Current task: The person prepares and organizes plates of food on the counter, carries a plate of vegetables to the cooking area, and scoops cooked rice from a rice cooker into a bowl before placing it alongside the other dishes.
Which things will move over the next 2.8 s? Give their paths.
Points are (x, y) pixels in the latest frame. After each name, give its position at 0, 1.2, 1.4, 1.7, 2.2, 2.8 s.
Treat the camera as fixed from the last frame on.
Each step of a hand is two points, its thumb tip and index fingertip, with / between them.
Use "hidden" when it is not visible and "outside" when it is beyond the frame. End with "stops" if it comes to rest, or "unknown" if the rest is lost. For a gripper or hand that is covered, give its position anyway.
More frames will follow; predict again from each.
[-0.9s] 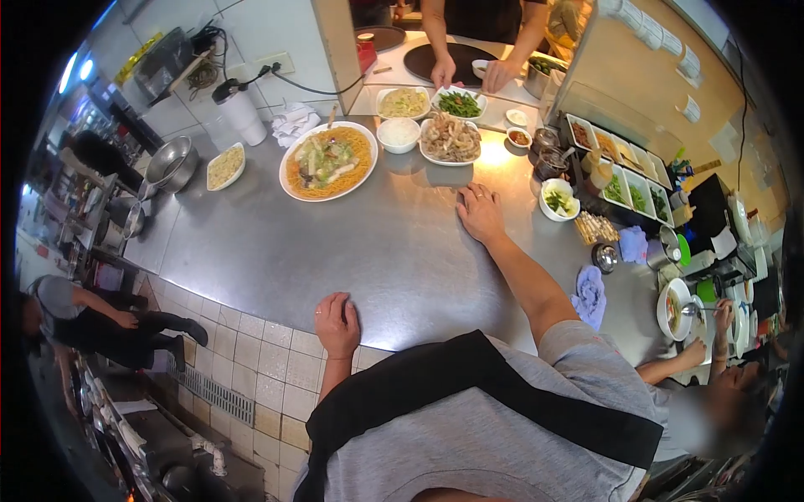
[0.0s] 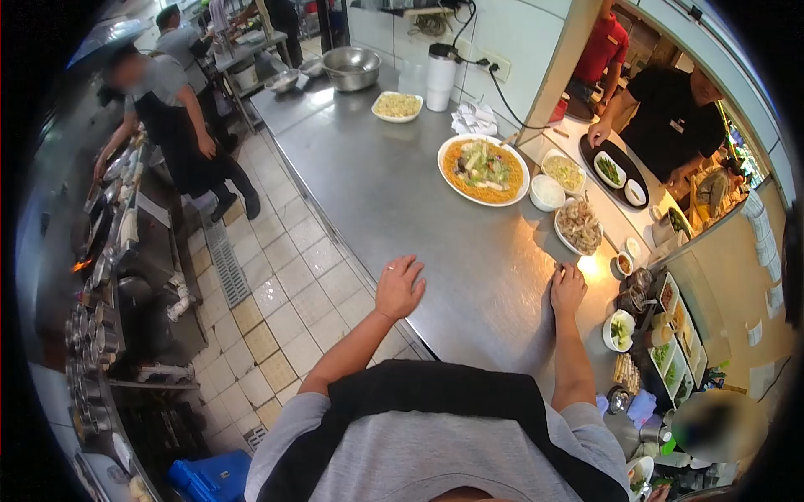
left hand: (422, 279)/(420, 266) (411, 169)/(409, 151) (398, 146)/(391, 132) (365, 128)/(356, 118) unknown
right hand: (559, 272)/(567, 265) (542, 281)/(555, 274) stops

